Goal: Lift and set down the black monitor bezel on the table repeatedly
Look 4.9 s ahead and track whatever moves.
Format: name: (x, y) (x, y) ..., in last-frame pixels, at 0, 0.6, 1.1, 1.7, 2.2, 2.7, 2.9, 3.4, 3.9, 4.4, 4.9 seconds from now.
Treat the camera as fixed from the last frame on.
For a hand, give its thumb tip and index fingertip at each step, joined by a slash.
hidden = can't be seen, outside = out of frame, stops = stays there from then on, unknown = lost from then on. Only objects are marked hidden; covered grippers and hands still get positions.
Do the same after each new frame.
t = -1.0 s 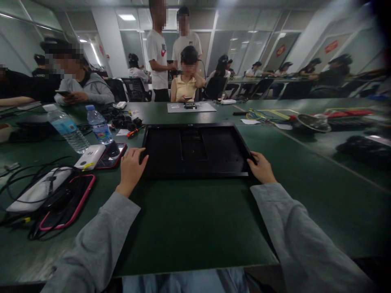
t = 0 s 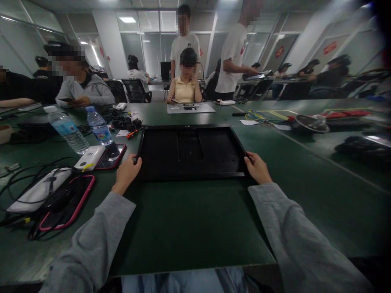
left hand: (140, 159)/(136, 157) (140, 157)/(134, 155) (166, 164)/(161, 152) (170, 170)/(168, 160) (145, 158)/(140, 149) (145, 159)/(137, 151) (145, 159)/(137, 152) (145, 159)/(137, 151) (151, 160)/(138, 152) stops
right hand: (244, 157)/(244, 153) (247, 157)/(247, 152) (218, 158)/(219, 149) (202, 165)/(201, 158) (232, 155)/(235, 145) (231, 157)/(238, 148) stops

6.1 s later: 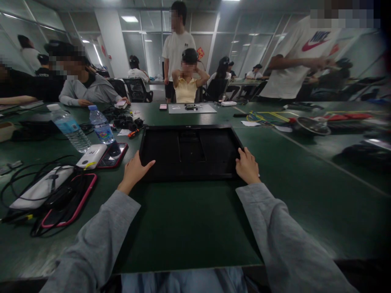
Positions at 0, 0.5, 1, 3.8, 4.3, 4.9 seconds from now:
black monitor bezel frame: (193, 152) (193, 152) (193, 152) (193, 152) (283, 130) (221, 128)
left hand: (154, 160)/(140, 151) (153, 160)/(140, 151) (149, 158)/(139, 151) (146, 160)/(143, 155) (147, 161)/(143, 154) (146, 155)/(133, 146)

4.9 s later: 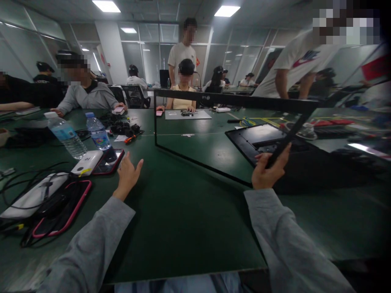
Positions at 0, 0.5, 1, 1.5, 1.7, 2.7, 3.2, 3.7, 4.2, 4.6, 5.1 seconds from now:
black monitor bezel frame: (214, 134) (196, 144) (193, 143) (192, 143) (188, 143) (197, 142) (190, 143) (190, 142) (187, 155) (188, 160) (200, 142)
left hand: (142, 161)/(129, 152) (136, 157)/(132, 151) (137, 158)/(134, 155) (136, 158)/(133, 156) (133, 157)/(131, 156) (141, 161)/(138, 156) (134, 159)/(130, 153) (134, 160)/(129, 151) (138, 163)/(137, 159) (140, 167)/(139, 164) (135, 158)/(129, 151)
right hand: (266, 156)/(289, 144) (259, 156)/(273, 145) (248, 158)/(258, 151) (246, 159)/(253, 150) (241, 160)/(248, 150) (244, 161)/(249, 154) (236, 160)/(241, 154) (237, 159)/(241, 154) (238, 164)/(240, 158) (237, 166)/(237, 161) (248, 156)/(251, 153)

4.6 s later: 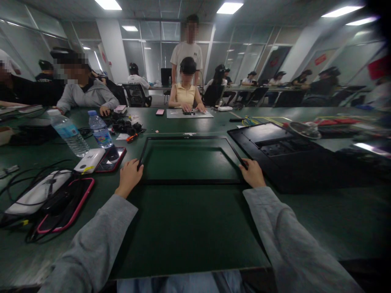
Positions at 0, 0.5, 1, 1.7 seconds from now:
black monitor bezel frame: (189, 159) (202, 141) (191, 147) (188, 163)
left hand: (142, 165)/(141, 162) (138, 156)/(132, 149) (137, 158)/(133, 148) (141, 166)/(140, 162)
right hand: (240, 165)/(240, 160) (252, 155)/(254, 151) (243, 158)/(247, 153) (237, 166)/(238, 164)

